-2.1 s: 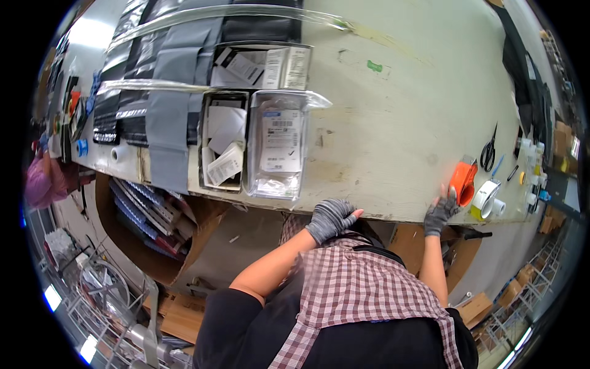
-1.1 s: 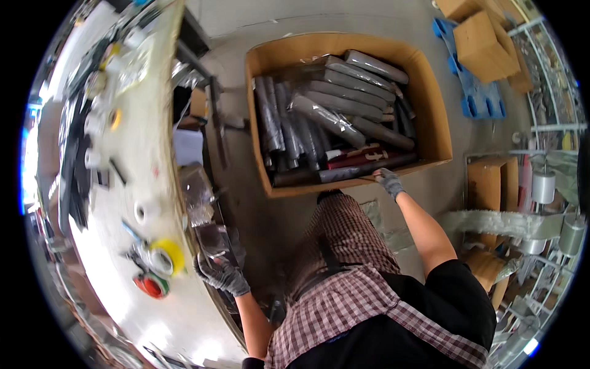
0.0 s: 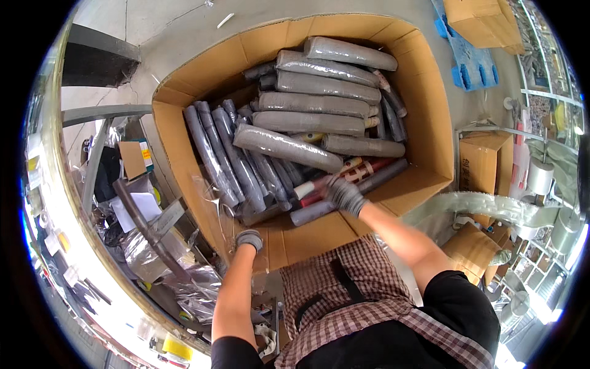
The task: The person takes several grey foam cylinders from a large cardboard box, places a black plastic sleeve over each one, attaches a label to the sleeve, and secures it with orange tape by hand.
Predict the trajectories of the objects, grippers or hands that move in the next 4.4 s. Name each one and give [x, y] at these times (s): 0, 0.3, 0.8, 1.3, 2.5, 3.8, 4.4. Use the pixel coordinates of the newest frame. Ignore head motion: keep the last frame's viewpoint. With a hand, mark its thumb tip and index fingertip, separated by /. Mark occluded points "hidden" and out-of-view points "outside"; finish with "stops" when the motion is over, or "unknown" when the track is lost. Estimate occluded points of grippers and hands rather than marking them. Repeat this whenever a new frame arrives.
grey plastic-wrapped roll: [288, 148] [290, 144] [295, 155] [306, 149] outside outside outside
grey plastic-wrapped roll: [309, 123] [309, 123] [309, 123] hidden outside [177, 352] outside
grey plastic-wrapped roll: [313, 104] [313, 104] [313, 104] hidden [181, 367] outside outside
grey plastic-wrapped roll: [327, 87] [320, 83] [312, 94] [331, 114] outside [155, 358] [155, 358]
left hand: [267, 234]/[263, 223] [302, 159]/[296, 162] [281, 166]/[292, 153] [348, 168]/[335, 145] outside outside outside
right hand: [328, 192]/[327, 188] [336, 100]/[337, 79] [323, 101]/[319, 88] [358, 122]/[343, 105] outside/[182, 361] [179, 351]/[167, 353] outside

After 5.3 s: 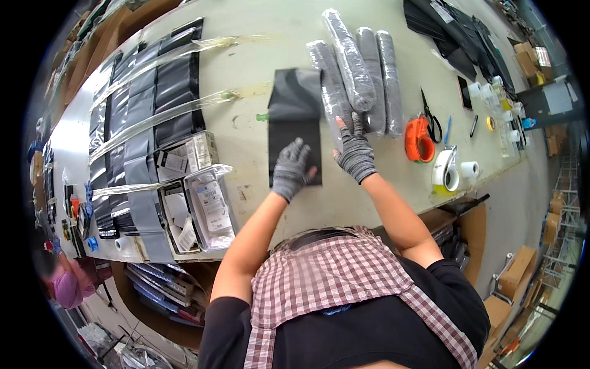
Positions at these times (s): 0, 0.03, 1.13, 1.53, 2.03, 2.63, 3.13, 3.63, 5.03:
grey plastic-wrapped roll: [332, 94] [331, 96] [318, 178] [295, 167] [303, 176] [314, 187] hidden hidden hidden
black plastic sleeve: [295, 127] [293, 121] [278, 81] [274, 84] [289, 157] [297, 129] [280, 119] [292, 99] [286, 104]
left hand: [313, 169]/[306, 147] [311, 161]/[302, 140] [273, 117]/[266, 112] [266, 129]/[263, 128] [298, 233]/[293, 227] [299, 193]/[292, 186] [290, 184]/[282, 184] [305, 165]/[300, 160] [196, 157]/[190, 157]
right hand: [339, 148]/[344, 115] [340, 153]/[346, 119] [337, 195]/[335, 169] [295, 121]/[302, 117] [332, 218]/[331, 213] [315, 204]/[313, 207] [299, 165]/[297, 164] [345, 91]/[345, 77] [312, 168]/[308, 153]

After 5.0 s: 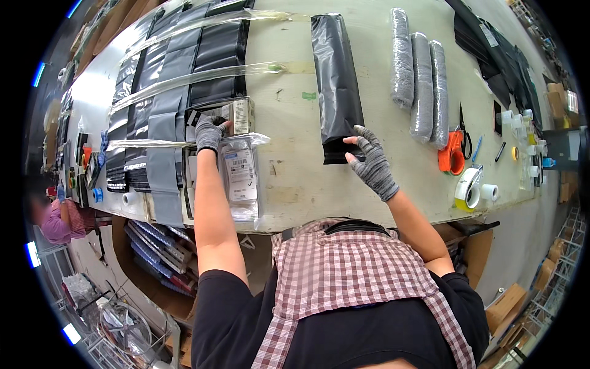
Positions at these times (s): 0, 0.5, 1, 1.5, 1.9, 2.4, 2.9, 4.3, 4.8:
black plastic sleeve: [337, 88] [339, 89] [340, 89] [341, 87] [341, 87] [342, 83] [341, 89] [352, 87] [340, 81]
small white card: [214, 114] [216, 113] [345, 171] [340, 151] [345, 145] hidden hidden hidden hidden
left hand: [228, 123]/[222, 122] [231, 122]/[223, 118] [321, 167]/[322, 156] [327, 137]/[330, 128] [336, 138]/[337, 135] [340, 138]/[339, 133] [357, 154]/[357, 147] [345, 143]/[347, 140] [328, 124]/[317, 121]
right hand: [349, 156]/[349, 141] [350, 166]/[348, 155] [343, 170]/[340, 176] [340, 153]/[334, 151] [344, 138]/[340, 133] [337, 136]/[334, 136] [360, 146]/[355, 153] [377, 139]/[374, 135] [356, 119]/[363, 112]

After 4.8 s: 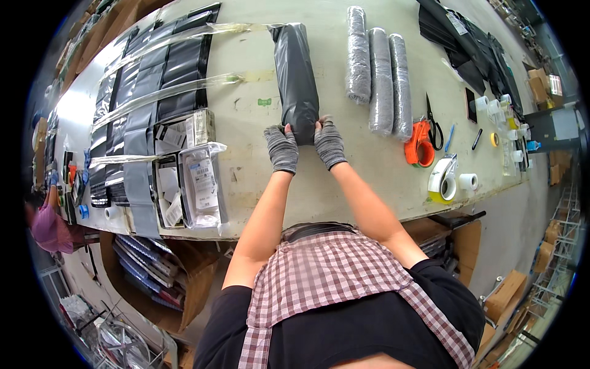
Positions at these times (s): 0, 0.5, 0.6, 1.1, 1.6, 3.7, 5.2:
black plastic sleeve: [298, 83] [299, 85] [298, 86] [292, 118] [291, 117] [294, 124] [298, 186]
white shipping label: [203, 183] [203, 183] [203, 183] [203, 183] [203, 187] [302, 104] [300, 210]
orange tape dispenser: [419, 145] [419, 145] [419, 145] [419, 145] [419, 145] [419, 145] [319, 259]
left hand: [288, 127]/[278, 126] [281, 129]/[274, 113] [277, 139]/[269, 131] [218, 205]/[215, 186] [203, 208]/[208, 196] [230, 282]/[225, 280] [275, 259]/[281, 246]
right hand: [316, 120]/[323, 112] [297, 103]/[308, 83] [291, 131]/[296, 100] [299, 177]/[292, 150] [301, 183]/[293, 164] [332, 107]/[329, 104] [350, 262]/[337, 254]

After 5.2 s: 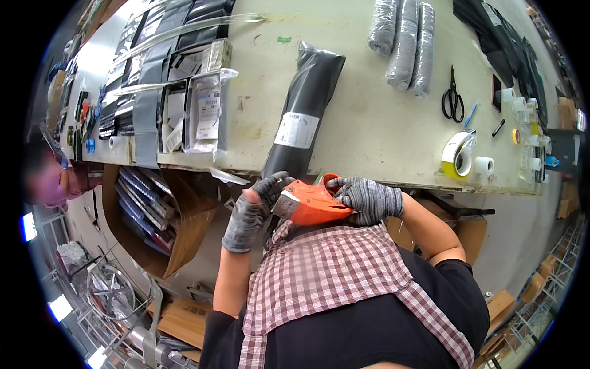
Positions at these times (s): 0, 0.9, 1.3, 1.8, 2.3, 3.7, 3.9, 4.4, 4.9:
black plastic sleeve: [302, 115] [316, 123] [278, 114] [320, 123] [326, 120] [297, 81] [289, 77] [290, 83] [289, 89]
white shipping label: [297, 130] [313, 130] hidden hidden hidden [303, 83] [298, 77] [295, 92] [294, 95]
orange tape dispenser: [312, 202] [318, 198] [281, 193] [321, 194] [337, 192] [420, 134] stops
left hand: [262, 187]/[273, 179] [281, 176]/[268, 174] [243, 180]/[269, 169] [273, 170]/[280, 170] [277, 168]/[287, 174] [301, 144]/[298, 146] [325, 111]/[300, 77] [266, 90]/[268, 86] [267, 70]/[271, 80]
right hand: [346, 217]/[333, 205] [323, 203]/[336, 195] [290, 195]/[303, 185] [330, 192]/[344, 190] [347, 187]/[358, 191] [310, 139]/[321, 123] [307, 142]/[321, 121] [303, 151]/[325, 124] [319, 164]/[337, 147]

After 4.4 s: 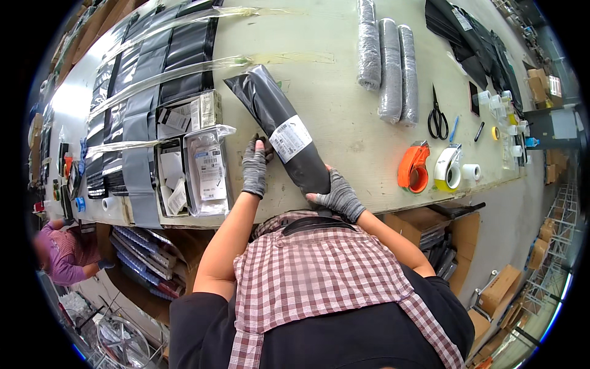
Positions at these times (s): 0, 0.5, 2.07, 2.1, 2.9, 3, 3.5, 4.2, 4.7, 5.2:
grey plastic-wrapped roll: [369, 42] [369, 42] [357, 73] [357, 76] [326, 77] [326, 77] [363, 96] [345, 166] [320, 148] [322, 197]
black plastic sleeve: [189, 51] [189, 51] [191, 59] [191, 60] [223, 124] [255, 145] [301, 100] [300, 63] [297, 58] [313, 117]
left hand: [260, 140]/[260, 133] [257, 117]/[260, 125] [179, 102]/[178, 90] [180, 102]/[180, 90] [194, 119]/[199, 96] [241, 168]/[251, 146] [309, 159]/[314, 147] [321, 101]/[319, 97] [288, 105]/[286, 95] [305, 193]/[302, 187]
right hand: [309, 197]/[323, 165] [325, 205]/[337, 184] [362, 135]/[357, 109] [363, 140]/[359, 114] [284, 87]/[266, 116] [258, 90]/[247, 115] [349, 97]/[364, 69] [363, 230]/[373, 189] [319, 136]/[332, 121] [347, 204]/[350, 203]

